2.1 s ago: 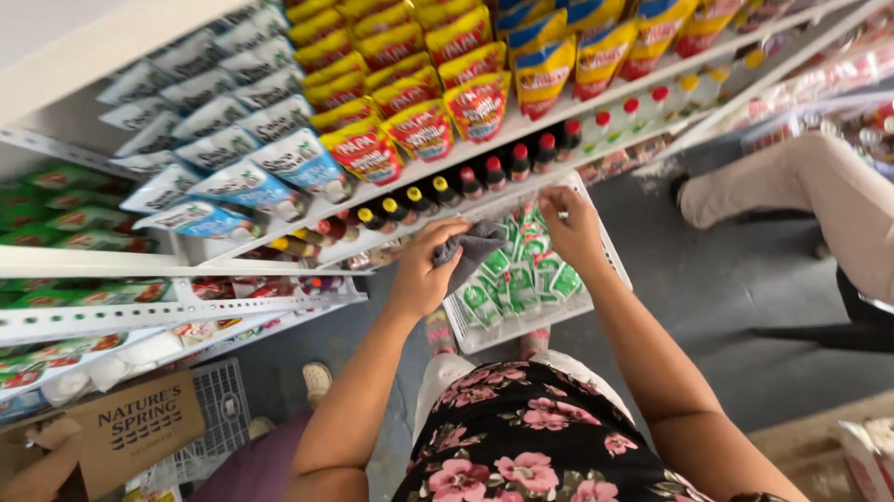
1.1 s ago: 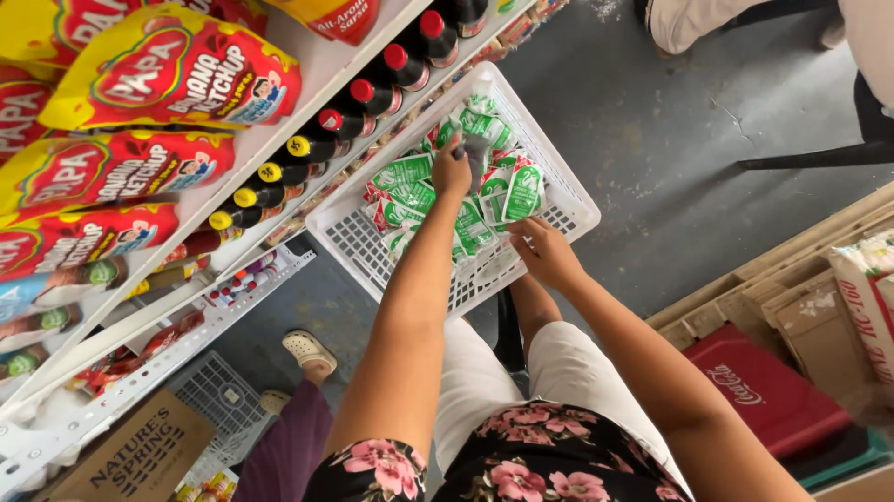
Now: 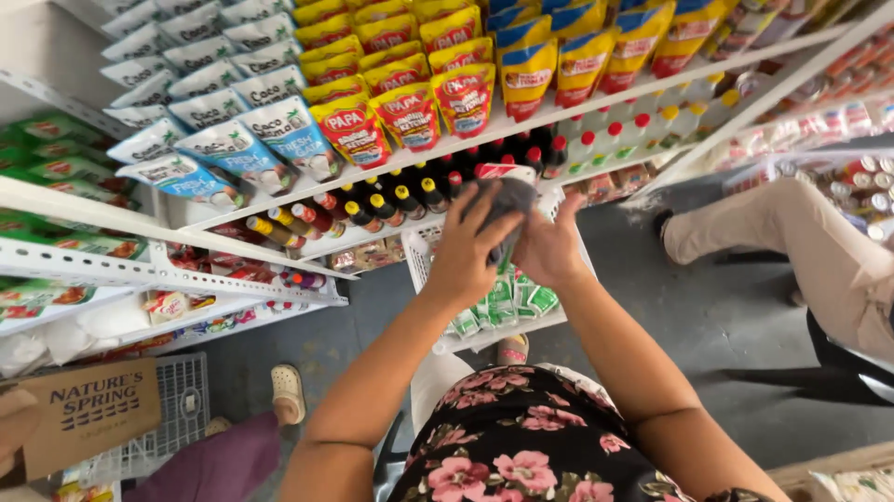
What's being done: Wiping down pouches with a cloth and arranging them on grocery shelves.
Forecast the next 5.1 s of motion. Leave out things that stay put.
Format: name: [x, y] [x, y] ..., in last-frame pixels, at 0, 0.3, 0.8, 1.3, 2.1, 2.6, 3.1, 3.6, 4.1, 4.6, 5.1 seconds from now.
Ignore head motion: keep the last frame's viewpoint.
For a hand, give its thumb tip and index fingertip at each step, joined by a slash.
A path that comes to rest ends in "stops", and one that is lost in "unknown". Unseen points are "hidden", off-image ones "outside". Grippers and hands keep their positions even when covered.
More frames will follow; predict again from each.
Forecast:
dark gray cloth: [506, 206] [505, 244] [455, 190] [373, 240] outside outside outside outside outside outside outside
green Silver Swan vinegar pouch: [508, 216] [506, 200] [498, 230] [446, 179] outside hidden hidden outside outside outside outside
left hand: [492, 240]/[517, 203] [490, 291]/[521, 264] [455, 227]/[451, 186] [363, 264]/[371, 242] outside unknown
right hand: [578, 189]/[497, 183] [537, 186]/[503, 146] [502, 177]/[478, 184] [463, 122]/[459, 148] outside outside outside outside outside outside outside

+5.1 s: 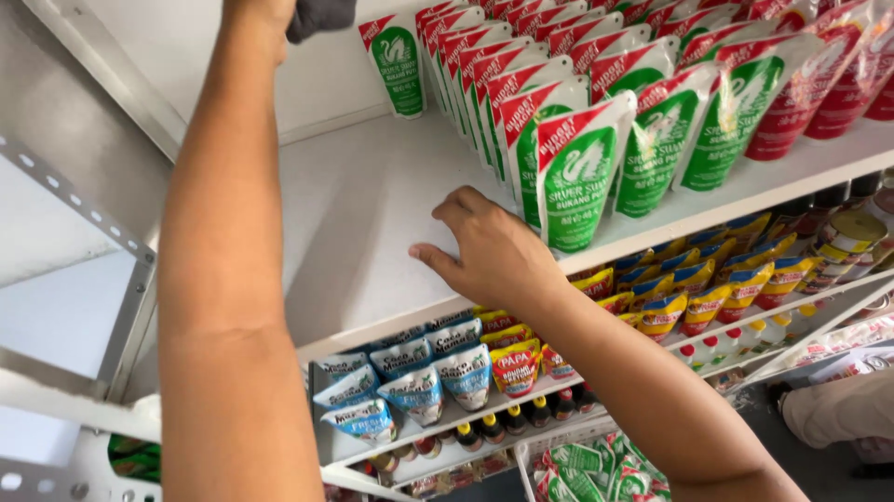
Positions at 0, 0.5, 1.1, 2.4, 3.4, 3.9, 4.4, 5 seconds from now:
dark gray cloth: [402, 85] [499, 224] [607, 456] [601, 500] [616, 496] [634, 483] [669, 464] [637, 498]
green Silver Swan vinegar pouch: hidden hidden hidden [606, 470] [608, 463] [616, 444] [679, 430] [679, 474]
right hand: [416, 252]/[437, 218] [509, 379]/[511, 366] [665, 429]/[663, 426] [674, 481]/[669, 478] [675, 479]/[671, 476] [673, 475]/[669, 468] [669, 431]/[642, 418] outside/[645, 457]

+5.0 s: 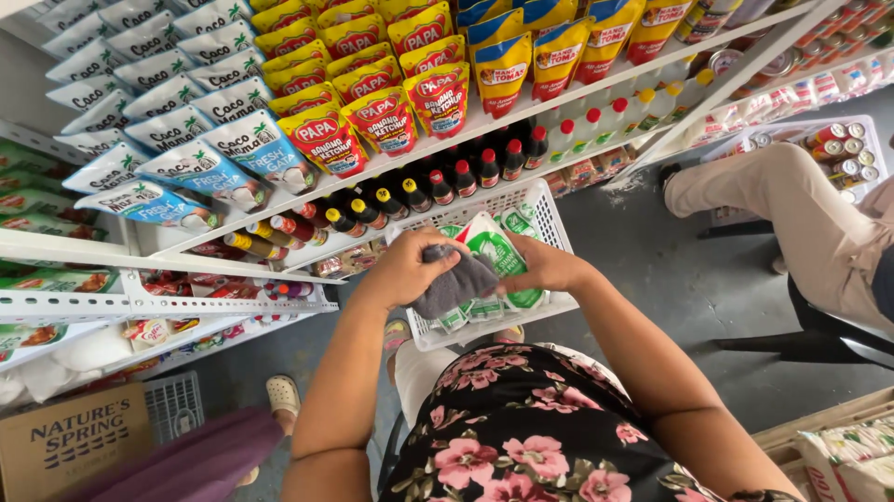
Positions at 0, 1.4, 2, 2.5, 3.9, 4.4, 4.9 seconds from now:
dark gray cloth: [453, 283] [516, 257] [522, 204] [550, 264] hidden outside outside
green Silver Swan vinegar pouch: [499, 259] [509, 208] [551, 241] [563, 209] hidden outside outside
left hand: [459, 262]/[464, 253] [499, 299]/[533, 272] [517, 232]/[536, 206] [521, 301]/[556, 287] unknown
right hand: [498, 293]/[479, 248] [560, 195]/[496, 181] [557, 172]/[501, 176] [575, 178]/[530, 168] [123, 27]/[147, 18] outside outside

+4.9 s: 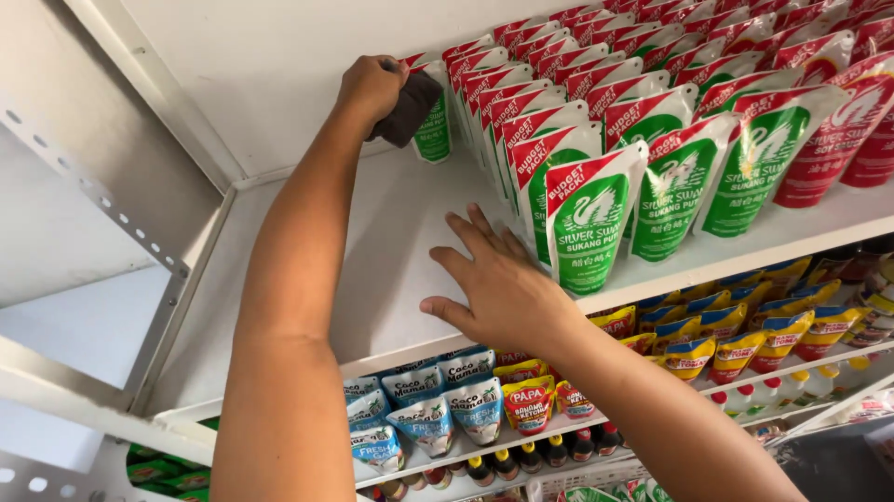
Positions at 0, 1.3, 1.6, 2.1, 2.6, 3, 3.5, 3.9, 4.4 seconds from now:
dark gray cloth: [408, 107] [417, 105] [418, 105] [406, 105] [493, 252] outside outside outside outside
green Silver Swan vinegar pouch: [432, 114] [437, 120] [437, 119] [437, 117] [461, 134] hidden hidden hidden hidden
right hand: [427, 306]/[438, 252] [427, 308]/[439, 257] [426, 307]/[440, 258] [428, 307]/[441, 258] [451, 316]/[457, 282] [614, 445]/[624, 432] outside outside outside

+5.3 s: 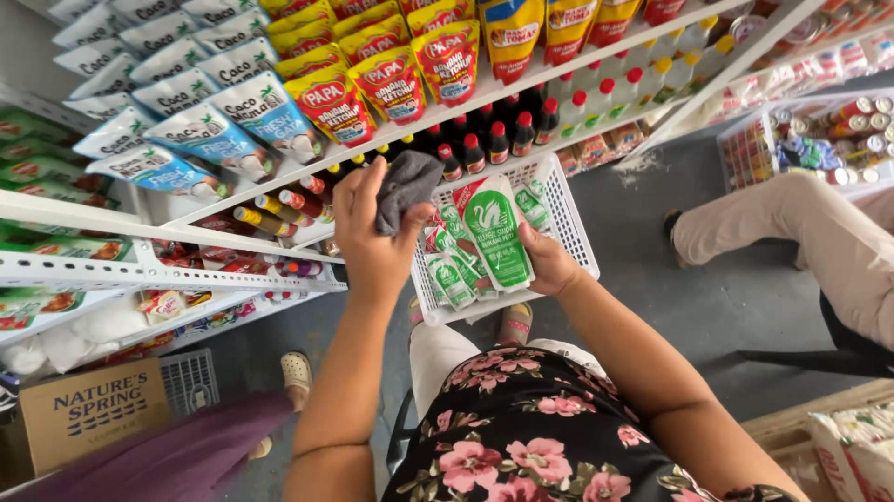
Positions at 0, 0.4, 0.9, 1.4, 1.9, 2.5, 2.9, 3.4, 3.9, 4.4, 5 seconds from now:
dark gray cloth: [407, 188] [487, 221] [511, 271] [449, 221] [519, 252] [398, 195] [224, 107] outside outside outside outside
green Silver Swan vinegar pouch: [496, 233] [487, 229] [499, 205] [532, 231] [549, 196] [448, 184] [326, 142] outside outside outside outside
left hand: [436, 206]/[388, 164] [483, 251]/[499, 213] [495, 300]/[521, 271] [449, 230]/[443, 207] [522, 262]/[524, 238] [423, 228]/[380, 155] [238, 134]/[162, 22] unknown
right hand: [527, 223]/[476, 214] [539, 205]/[482, 193] [557, 191]/[487, 181] [547, 193]/[523, 224] [599, 173]/[501, 165] [467, 167]/[444, 127] [356, 136]/[310, 49] outside outside outside outside

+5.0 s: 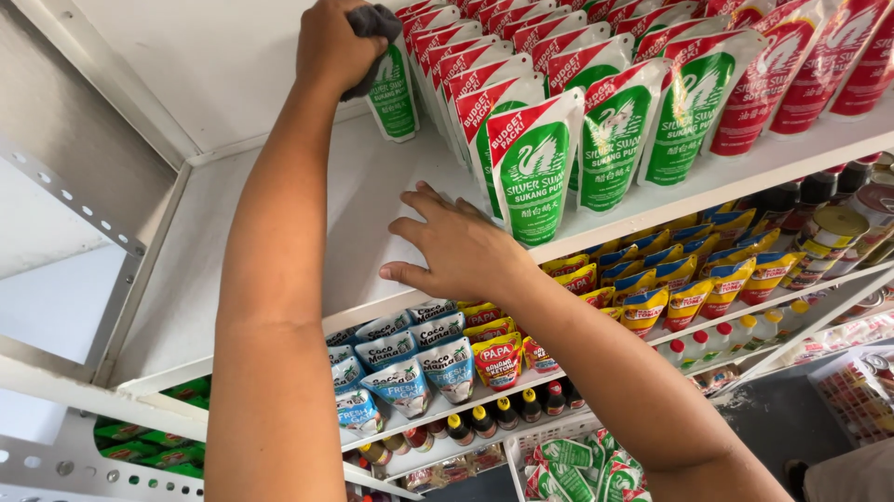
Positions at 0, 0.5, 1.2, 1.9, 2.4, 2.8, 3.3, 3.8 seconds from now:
dark gray cloth: [370, 39] [361, 85] [587, 470] [569, 454] [611, 494] [609, 409] [653, 425] [603, 405]
green Silver Swan vinegar pouch: hidden hidden hidden [540, 441] [598, 455] [626, 439] [631, 379] [666, 413]
left hand: [386, 40]/[374, 17] [341, 23]/[314, 57] [586, 486]/[592, 459] [564, 430]/[561, 439] [619, 488]/[613, 482] [615, 417]/[605, 390] [642, 454]/[653, 408] [602, 402]/[592, 374]
right hand: [389, 276]/[397, 227] [391, 275]/[406, 243] [619, 494]/[618, 470] outside [650, 465]/[637, 467] [639, 421]/[612, 421] [663, 379]/[630, 376] [666, 372]/[649, 390]

